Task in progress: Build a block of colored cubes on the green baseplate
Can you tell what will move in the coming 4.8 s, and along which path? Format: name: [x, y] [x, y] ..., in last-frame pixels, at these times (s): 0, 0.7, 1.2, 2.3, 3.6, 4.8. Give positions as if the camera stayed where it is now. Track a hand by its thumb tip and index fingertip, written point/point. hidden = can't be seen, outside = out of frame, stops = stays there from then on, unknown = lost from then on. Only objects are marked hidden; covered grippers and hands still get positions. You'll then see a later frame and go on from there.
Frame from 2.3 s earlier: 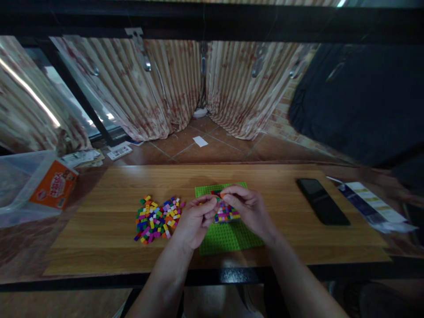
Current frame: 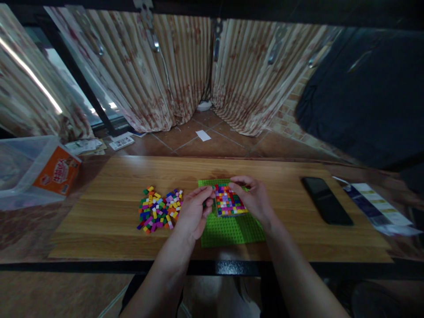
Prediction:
green cube: hidden hidden hidden hidden [213, 199] [216, 187]
left hand: [217, 189]/[214, 191] [219, 190]/[216, 193] [223, 192]/[220, 197] [214, 190]/[215, 187] [201, 181]/[212, 179] [220, 189]/[219, 194]
right hand: [230, 184]/[230, 182] [229, 183]/[228, 184] [222, 191]/[216, 191] [230, 187]/[230, 182] [217, 194]/[207, 187] [220, 188]/[213, 186]

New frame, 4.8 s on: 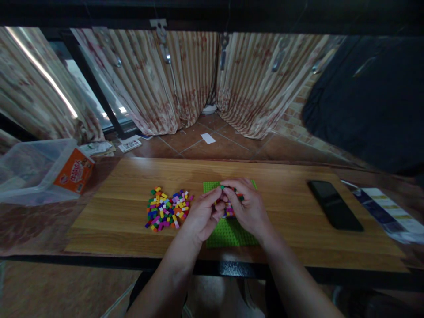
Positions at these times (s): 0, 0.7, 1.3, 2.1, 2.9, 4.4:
green cube: [222, 188] [224, 188] [243, 185] [237, 187] hidden hidden
magenta cube: hidden hidden [216, 187] [220, 189] [223, 190] [240, 187]
left hand: [225, 190]/[225, 195] [225, 188]/[222, 195] [215, 185]/[216, 188] [221, 188]/[221, 190] [227, 190]/[226, 195] [219, 194]/[220, 189]
right hand: [225, 189]/[219, 187] [228, 191]/[221, 188] [245, 184]/[240, 185] [240, 186]/[234, 189] [230, 190]/[224, 188] [241, 185]/[237, 188]

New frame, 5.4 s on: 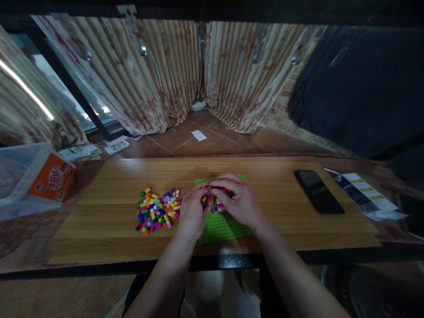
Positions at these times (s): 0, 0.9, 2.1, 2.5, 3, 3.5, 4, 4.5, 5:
light pink cube: [209, 188] [241, 179] [232, 181] [230, 180] [230, 181] hidden hidden hidden hidden
green cube: hidden hidden hidden hidden hidden hidden [203, 190] [217, 184] [231, 177]
right hand: [213, 190]/[207, 188] [241, 180]/[238, 182] [234, 181]/[228, 182] [234, 180]/[227, 182] [233, 179]/[227, 180] [231, 179]/[226, 181] [231, 180]/[225, 182] [213, 193]/[205, 189] [234, 178]/[230, 175]

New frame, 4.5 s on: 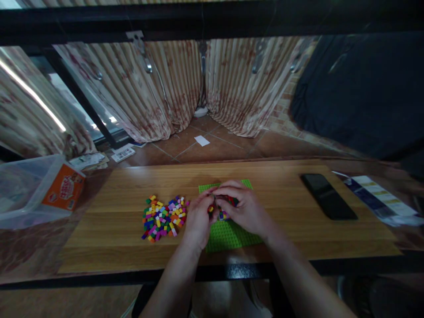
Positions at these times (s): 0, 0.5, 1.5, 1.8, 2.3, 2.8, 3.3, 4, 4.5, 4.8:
green cube: [222, 190] [236, 183] [236, 187] [236, 187] hidden hidden hidden hidden hidden hidden
yellow cube: hidden hidden hidden hidden [210, 196] [215, 195] [231, 185] [232, 191] hidden hidden
left hand: [217, 198]/[219, 192] [213, 194]/[213, 190] [214, 190]/[213, 191] [215, 191]/[213, 192] [213, 192]/[214, 191] [217, 196]/[217, 187] [219, 192]/[219, 190] [219, 194]/[216, 191] [221, 194]/[218, 190] [208, 192]/[212, 191]
right hand: [218, 200]/[210, 196] [239, 184]/[234, 182] [236, 187]/[235, 187] [236, 188]/[235, 187] [240, 185]/[239, 183] [218, 196]/[213, 196] [233, 185]/[230, 187] [232, 189]/[232, 190] [231, 190]/[232, 179] [231, 189]/[232, 176]

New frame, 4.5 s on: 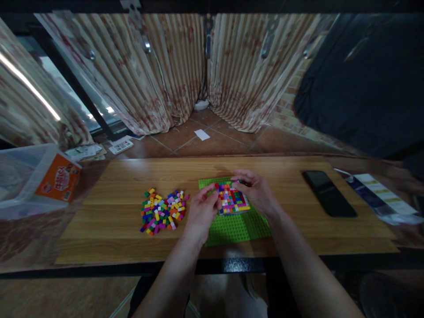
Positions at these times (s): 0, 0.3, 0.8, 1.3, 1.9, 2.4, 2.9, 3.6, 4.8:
green cube: hidden hidden [209, 196] [211, 194] [239, 182] [234, 184] hidden hidden hidden
left hand: [222, 189]/[218, 185] [208, 187]/[212, 185] [189, 176]/[207, 175] [192, 177]/[208, 173] [207, 193]/[207, 184] [208, 192]/[209, 184] [207, 192]/[209, 184] [213, 182]/[210, 192] [225, 189]/[223, 185]
right hand: [231, 184]/[233, 174] [232, 184]/[233, 171] [217, 194]/[211, 194] [215, 192]/[213, 194] [242, 183]/[237, 184] [238, 186]/[232, 185] [244, 175]/[241, 175] [235, 180]/[232, 182] [240, 186]/[235, 187]

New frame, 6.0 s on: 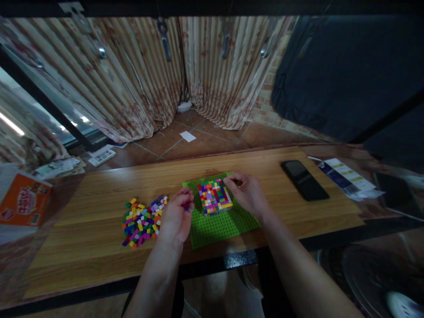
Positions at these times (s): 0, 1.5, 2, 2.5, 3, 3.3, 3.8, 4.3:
purple cube: [187, 207] [193, 200] [210, 190] [226, 181] [231, 177] [228, 178] [224, 183] hidden
red cube: hidden [191, 195] [202, 191] stops
left hand: [190, 196]/[187, 190] [183, 185]/[194, 179] [206, 191]/[204, 201] [199, 191]/[200, 194] stops
right hand: [226, 179]/[224, 185] [193, 204]/[195, 204] [205, 197]/[201, 200] [225, 181]/[224, 179] [231, 177]/[227, 177] [230, 179]/[227, 177] [224, 185]/[224, 183] [220, 185]/[222, 182]

